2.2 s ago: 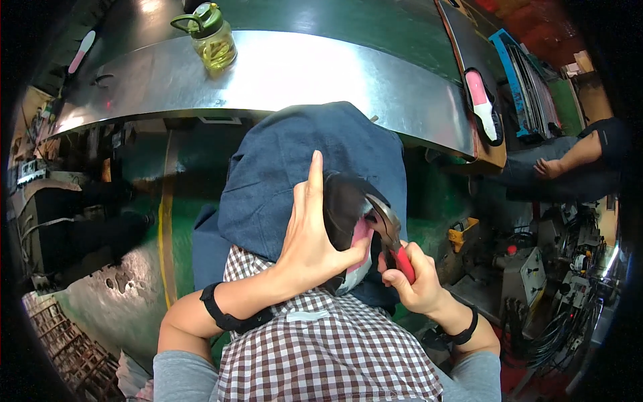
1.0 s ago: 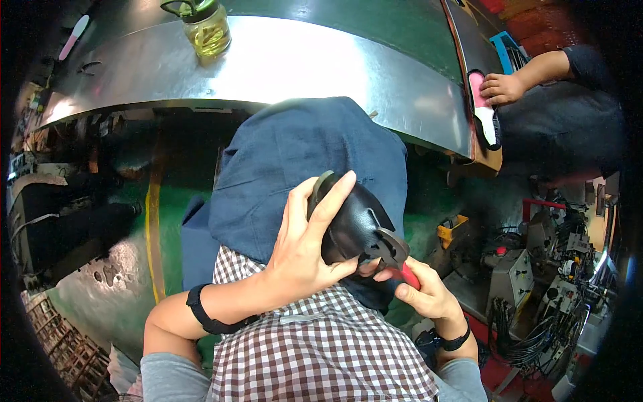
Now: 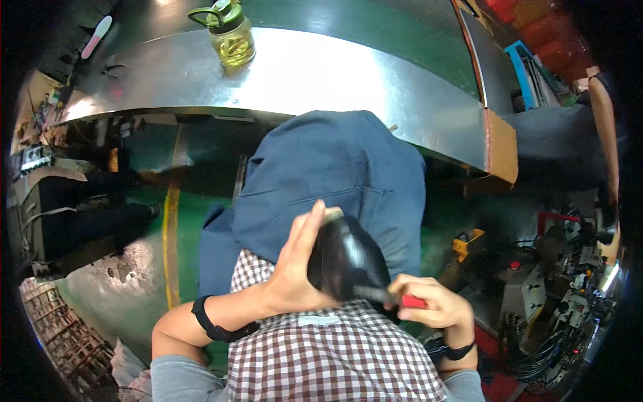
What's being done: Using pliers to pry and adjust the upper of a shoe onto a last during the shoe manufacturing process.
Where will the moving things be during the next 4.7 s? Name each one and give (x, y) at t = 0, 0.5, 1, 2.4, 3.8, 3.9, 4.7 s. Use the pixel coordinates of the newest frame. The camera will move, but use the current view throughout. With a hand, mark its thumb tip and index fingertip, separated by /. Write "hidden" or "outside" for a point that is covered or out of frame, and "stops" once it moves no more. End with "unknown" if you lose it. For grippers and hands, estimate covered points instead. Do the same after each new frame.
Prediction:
red-handled lasting pliers: (392, 297) (380, 254) (342, 228) (288, 229) (285, 237) (285, 235) (341, 215)
black shoe on a last: (348, 259) (306, 294) (300, 268) (294, 265) (282, 279) (286, 278) (321, 259)
left hand: (348, 295)/(321, 204) (300, 332)/(288, 255) (296, 309)/(267, 223) (242, 299)/(251, 262) (270, 287)/(265, 249) (270, 283)/(264, 244) (255, 212)/(278, 162)
right hand: (398, 321)/(402, 308) (373, 285)/(374, 277) (328, 277)/(332, 251) (289, 285)/(300, 244) (291, 282)/(299, 244) (291, 284)/(298, 241) (320, 258)/(329, 220)

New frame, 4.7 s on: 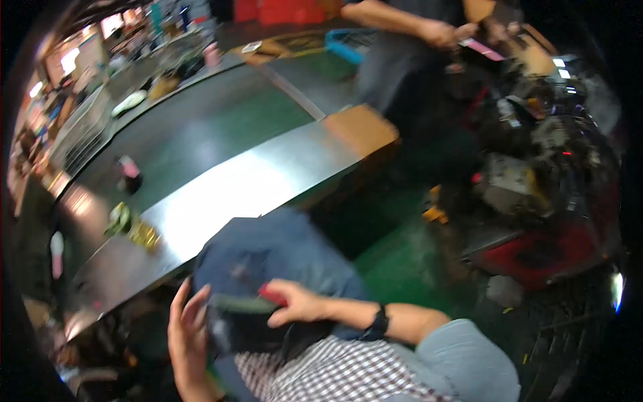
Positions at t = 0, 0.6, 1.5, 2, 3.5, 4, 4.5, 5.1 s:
red-handled lasting pliers: (263, 289) (274, 274) (295, 246) (286, 255) (376, 99) (355, 109) (349, 133) (386, 130)
black shoe on a last: (263, 324) (289, 277) (258, 280) (279, 312) (369, 132) (353, 148) (356, 161) (379, 158)
left hand: (182, 314)/(194, 286) (284, 300)/(250, 267) (247, 304)/(228, 264) (220, 292)/(259, 272) (213, 199)/(221, 188) (211, 230)/(213, 217) (184, 175)/(163, 175) (154, 158)/(126, 179)
right hand: (270, 324)/(262, 298) (299, 256)/(275, 256) (273, 283)/(291, 265) (280, 281)/(277, 273) (359, 109)/(370, 113) (346, 117)/(353, 120) (348, 137)/(350, 132) (374, 147)/(388, 124)

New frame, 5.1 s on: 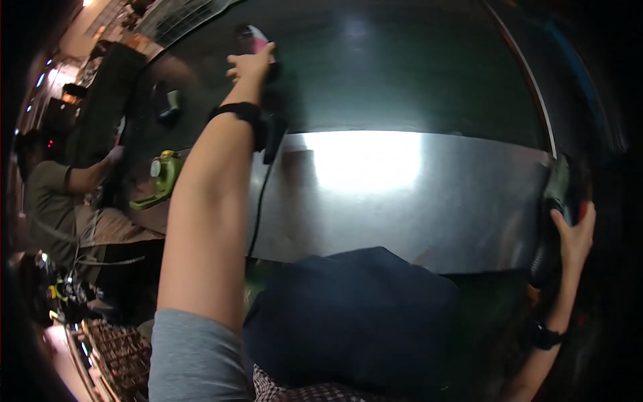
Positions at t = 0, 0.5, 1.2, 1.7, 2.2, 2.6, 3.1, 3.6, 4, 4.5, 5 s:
red-handled lasting pliers: (584, 206) (601, 161) (452, 346) (369, 333) (366, 338) (361, 382) (363, 363) (387, 400) (349, 391) (342, 386) (331, 388)
black shoe on a last: (553, 221) (562, 173) (539, 128) stops
black shoe on a last: (257, 48) (272, 55) (320, 363) (326, 332) (313, 335) (319, 367) (319, 353) (307, 377) (307, 374) (314, 371) (316, 368)
left hand: (274, 45)/(227, 62) (273, 50)/(270, 61) (307, 346)/(325, 303) (318, 363)/(295, 314) (300, 360)/(307, 333) (315, 393)/(314, 364) (307, 382)/(309, 349) (296, 358)/(302, 327) (291, 339)/(305, 325) (299, 330)/(308, 319) (305, 326)/(298, 319)
right hand: (561, 213)/(588, 200) (594, 149)/(596, 153) (406, 368)/(427, 352) (342, 359)/(368, 347) (350, 364)/(361, 353) (344, 400)/(358, 389) (348, 389)/(361, 377) outside outside outside/(331, 395) outside/(325, 396)

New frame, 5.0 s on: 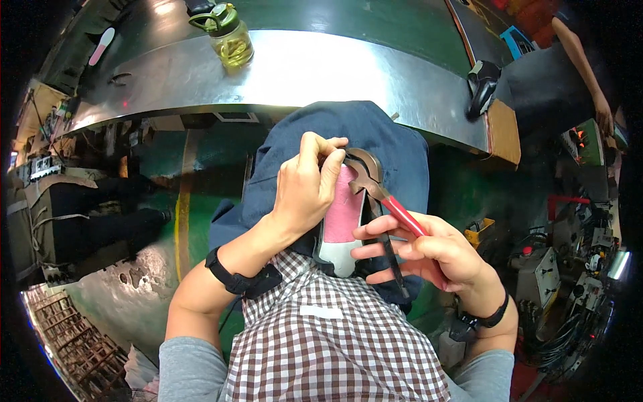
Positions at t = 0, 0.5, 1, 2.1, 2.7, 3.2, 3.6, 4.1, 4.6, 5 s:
red-handled lasting pliers: (383, 197) (387, 210) (397, 232) (409, 269) (414, 275) (381, 192) (364, 198) (348, 203) (341, 197) (331, 186)
black shoe on a last: (343, 213) (346, 208) (348, 205) (340, 205) (331, 245) (323, 198) (318, 203) (304, 204) (298, 202) (293, 198)
left hand: (340, 152)/(329, 152) (355, 211)/(322, 137) (357, 228)/(312, 146) (362, 255)/(308, 171) (344, 294)/(298, 225) (303, 219)/(282, 144) (309, 245)/(283, 185) (308, 252)/(294, 220) (305, 249)/(291, 226) (300, 251)/(294, 223)
right hand: (400, 244)/(368, 228) (387, 245)/(381, 246) (394, 261)/(381, 259) (365, 266)/(354, 239) (399, 268)/(412, 265) (358, 220)/(370, 209) (356, 229)/(364, 214) (357, 229)/(364, 220) (333, 232)/(353, 219) (312, 235)/(338, 204)

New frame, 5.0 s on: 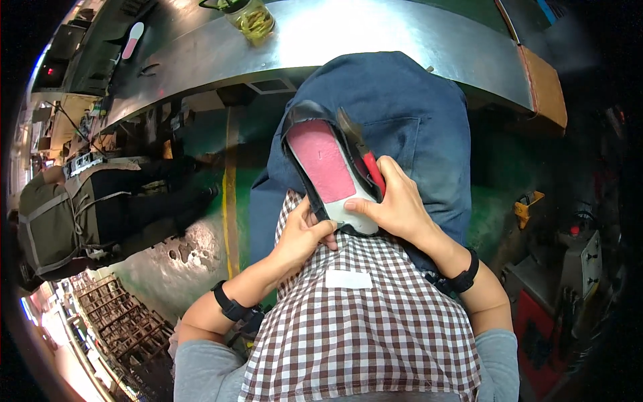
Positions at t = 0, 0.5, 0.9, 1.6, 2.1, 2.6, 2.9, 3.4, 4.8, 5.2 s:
red-handled lasting pliers: (366, 155) (369, 150) (491, 99) (566, 83) (516, 149) (516, 155) (525, 145) (490, 89) (453, 136) (457, 168)
black shoe on a last: (328, 169) (331, 165) (448, 91) (543, 72) stops
black shoe on a last: hidden outside outside outside outside outside outside (436, 194) (384, 172) (379, 166)
left hand: (335, 224)/(331, 195) (332, 221)/(329, 194) (375, 175)/(376, 120) outside outside/(231, 6) outside outside (436, 159)/(422, 169) (378, 153)/(365, 99) (372, 115)/(383, 94)
right hand: (346, 207)/(374, 174) (350, 202)/(375, 171) (459, 120)/(472, 107) (553, 82)/(561, 96) (500, 147)/(505, 143) (497, 154)/(503, 149) (503, 142)/(507, 140) (478, 115)/(466, 97) (431, 171)/(437, 148) (449, 207)/(445, 205)

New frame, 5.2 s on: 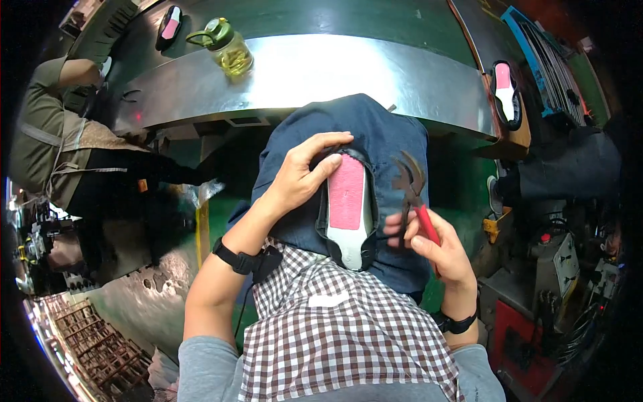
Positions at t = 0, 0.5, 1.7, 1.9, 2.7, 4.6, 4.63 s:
red-handled lasting pliers: (416, 203) (391, 199) (382, 179) (390, 193) (400, 245) (356, 195) (355, 195)
black shoe on a last: (347, 206) (349, 204) (345, 203) (349, 204) (339, 205) (311, 212) (311, 212)
left hand: (340, 159)/(350, 139) (346, 145)/(348, 142) (352, 169)/(344, 132) (367, 193)/(345, 131) (361, 232)/(301, 158) (316, 260)/(308, 240) (317, 260)/(308, 241)
right hand: (409, 238)/(407, 235) (400, 219)/(386, 222) (391, 200)/(384, 205) (392, 220)/(389, 220) (372, 257)/(379, 241) (354, 230)/(354, 211) (354, 230)/(354, 210)

